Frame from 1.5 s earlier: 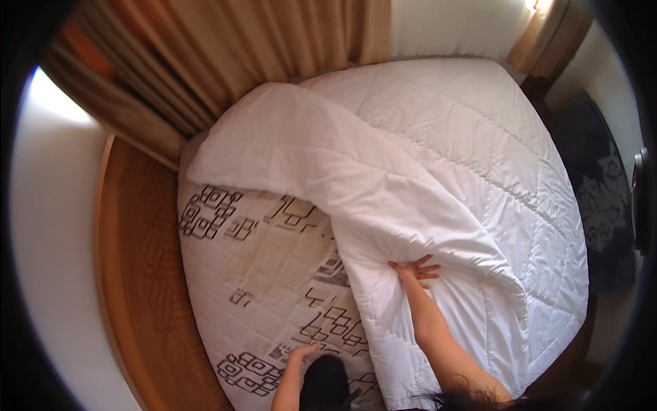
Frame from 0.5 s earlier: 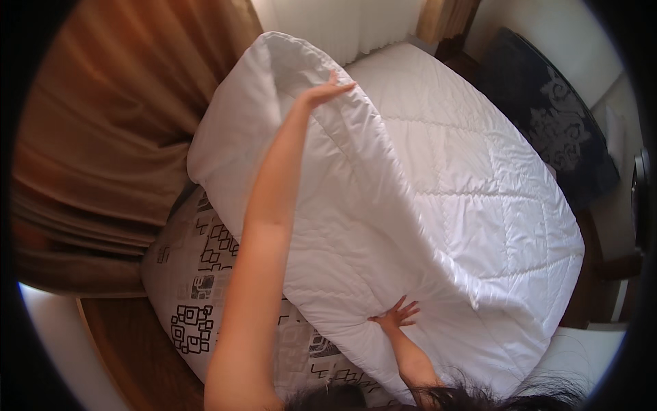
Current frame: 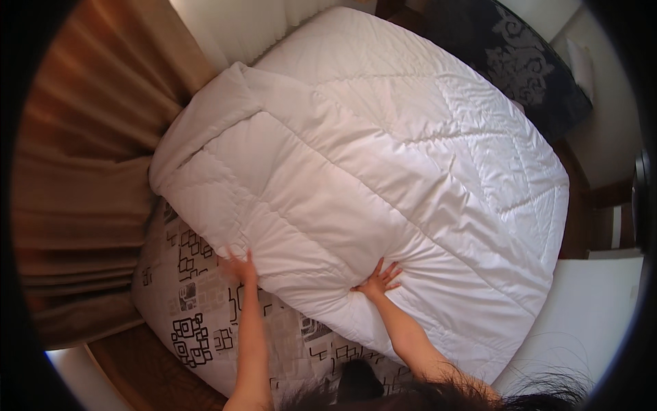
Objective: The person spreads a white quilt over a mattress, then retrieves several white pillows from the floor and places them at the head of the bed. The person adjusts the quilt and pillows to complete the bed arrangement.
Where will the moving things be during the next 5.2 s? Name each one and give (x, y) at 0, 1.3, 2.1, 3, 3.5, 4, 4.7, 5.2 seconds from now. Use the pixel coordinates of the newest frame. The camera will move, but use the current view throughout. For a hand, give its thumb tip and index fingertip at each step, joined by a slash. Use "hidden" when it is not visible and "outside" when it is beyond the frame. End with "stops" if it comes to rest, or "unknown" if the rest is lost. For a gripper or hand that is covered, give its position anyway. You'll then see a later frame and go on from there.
white quilt: (375, 185) (460, 248) (471, 259) (448, 233) (387, 161) (387, 161) (387, 161) (325, 127)
left hand: (249, 252)/(227, 249) (353, 323)/(344, 317) (353, 327)/(345, 327) (372, 343)/(370, 340) (237, 376)/(239, 371) (186, 371)/(191, 364) (170, 255)/(173, 252) (161, 189)/(169, 191)
right hand: (352, 289)/(385, 258) (475, 377)/(476, 383) (487, 379)/(482, 376) (467, 366)/(471, 365) (400, 316)/(402, 305) (355, 260)/(355, 253) (264, 195)/(265, 191) (219, 139)/(236, 145)

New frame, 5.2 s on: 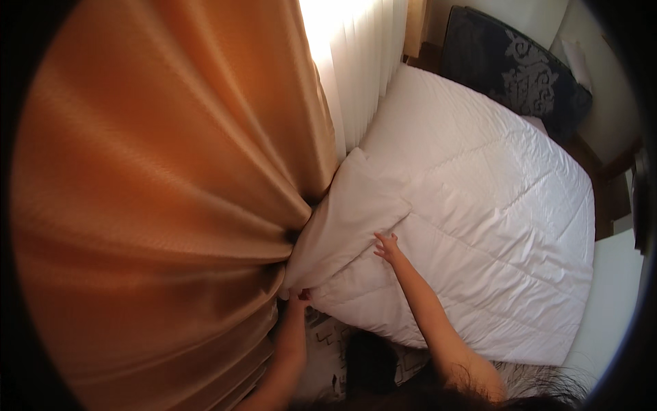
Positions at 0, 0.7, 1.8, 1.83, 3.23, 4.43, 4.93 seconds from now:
white quilt: (462, 211) (434, 209) (414, 224) (415, 224) (435, 198) (421, 212) (416, 216)
left hand: (290, 284)/(300, 283) (283, 277)/(285, 281) (279, 287)/(277, 286) (279, 287)/(277, 286) (369, 227)/(360, 214) (293, 267)/(287, 263) (322, 246)/(317, 240)
right hand: (375, 235)/(386, 235) (315, 232)/(322, 211) (345, 258)/(343, 241) (345, 258)/(343, 241) (386, 252)/(418, 231) stops

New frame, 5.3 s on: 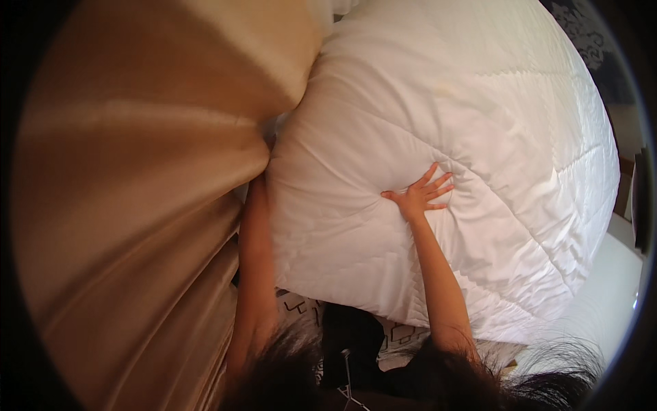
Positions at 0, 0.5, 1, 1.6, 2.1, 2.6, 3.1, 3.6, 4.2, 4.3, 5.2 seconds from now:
white quilt: (452, 144) (519, 178) (546, 203) (554, 206) (567, 237) (569, 236) (572, 215) (567, 207) (575, 232) (578, 237) (567, 269)
left hand: (257, 161)/(248, 152) (417, 280)/(393, 255) (466, 256)/(453, 232) (458, 251)/(443, 234) (524, 283)/(524, 276) (519, 284)/(520, 277) (548, 281)/(544, 275) (545, 279)/(540, 275) (553, 276)/(553, 272) (552, 279)/(552, 278) (531, 329)/(519, 337)
right hand: (383, 193)/(438, 166) (411, 213)/(432, 177) (539, 267)/(555, 272) (539, 264)/(553, 269) (549, 274)/(553, 264) (566, 280)/(576, 282) (562, 281)/(572, 282) (560, 281)/(570, 282) (565, 275)/(574, 277) (565, 274)/(574, 274) (577, 265)/(579, 260)

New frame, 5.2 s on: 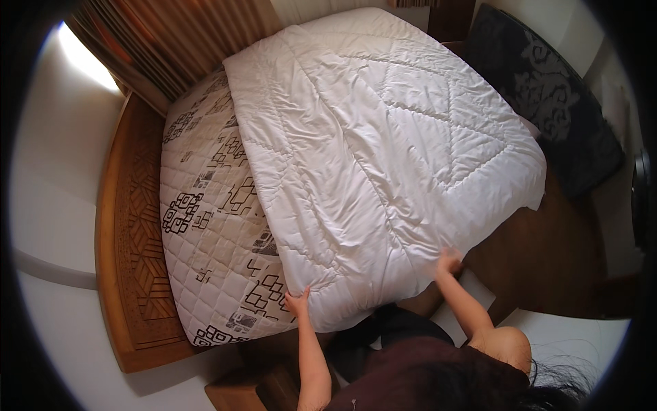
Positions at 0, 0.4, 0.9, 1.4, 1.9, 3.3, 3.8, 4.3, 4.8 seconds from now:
white quilt: (375, 154) (376, 165) (388, 175) (391, 185) (395, 154) (397, 148) (404, 150) (400, 144) (503, 169)
left hand: (314, 286)/(291, 288) (303, 293)/(301, 300) (310, 313)/(311, 311) (304, 339)/(301, 335) (308, 309)/(292, 315) (276, 292)/(266, 299) (360, 230)/(347, 217) (330, 217)/(312, 211) (341, 288)/(349, 295)
right hand: (446, 247)/(456, 252) (455, 246)/(447, 249) (473, 264)/(473, 258) (488, 274)/(487, 269) (480, 241)/(496, 240) (513, 186)/(517, 192) (476, 173)/(478, 160) (481, 175)/(487, 165) (477, 279)/(476, 281)

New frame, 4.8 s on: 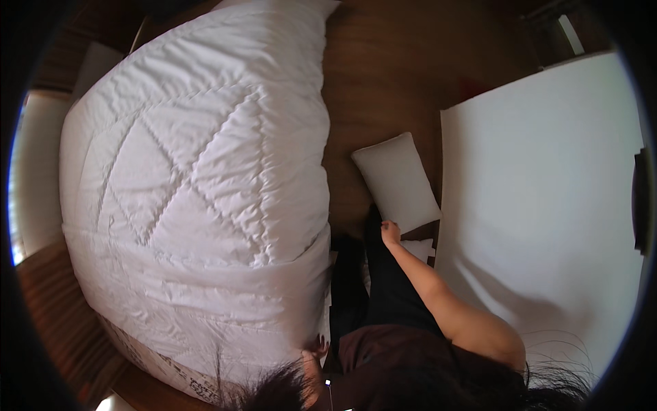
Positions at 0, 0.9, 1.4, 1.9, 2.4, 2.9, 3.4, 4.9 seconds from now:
white quilted-texture pillow: (396, 183) (396, 183) (404, 185) (418, 170) (368, 228) (273, 373) (267, 402) outside
left hand: (304, 345)/(314, 338) (370, 152)/(366, 148) (384, 152)/(376, 156) (381, 148)/(371, 146) (292, 310)/(295, 298) (310, 407)/(306, 397) (317, 401)/(316, 392) outside
right hand: (383, 225)/(384, 224) (424, 230)/(425, 235) (428, 233)/(427, 231) (452, 220)/(452, 218) (467, 174)/(460, 166) (229, 268)/(225, 268) (213, 378)/(205, 376) outside

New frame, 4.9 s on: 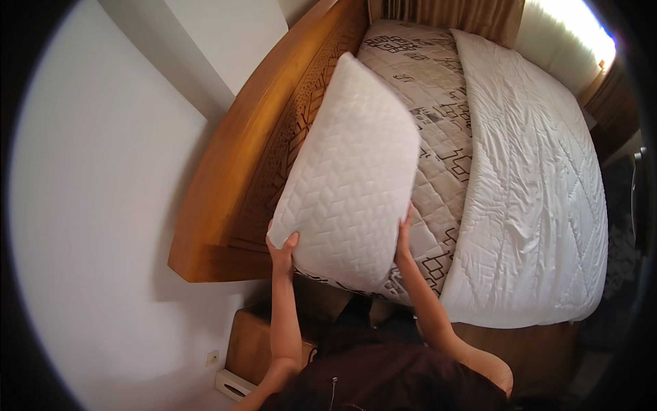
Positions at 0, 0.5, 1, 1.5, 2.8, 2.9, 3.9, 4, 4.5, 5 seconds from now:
white quilted-texture pillow: (349, 175) (330, 191) (347, 162) (346, 165) (366, 145) (369, 146) (449, 243) hidden hidden hidden
left hand: (296, 231)/(288, 216) (278, 240)/(267, 236) (289, 205)/(276, 196) (288, 209)/(263, 204) (299, 172)/(288, 165) (302, 171)/(291, 164) (441, 347)/(445, 347) (440, 347)/(441, 347) (421, 341)/(422, 338) (420, 346)/(420, 339)
right hand: (400, 218)/(409, 204) (365, 217)/(377, 211) (375, 183)/(381, 180) (368, 190)/(377, 189) (370, 178)/(385, 167) (372, 178)/(387, 168) (420, 384)/(422, 382) (407, 388)/(408, 387) (391, 381)/(392, 385) (395, 381)/(390, 382)

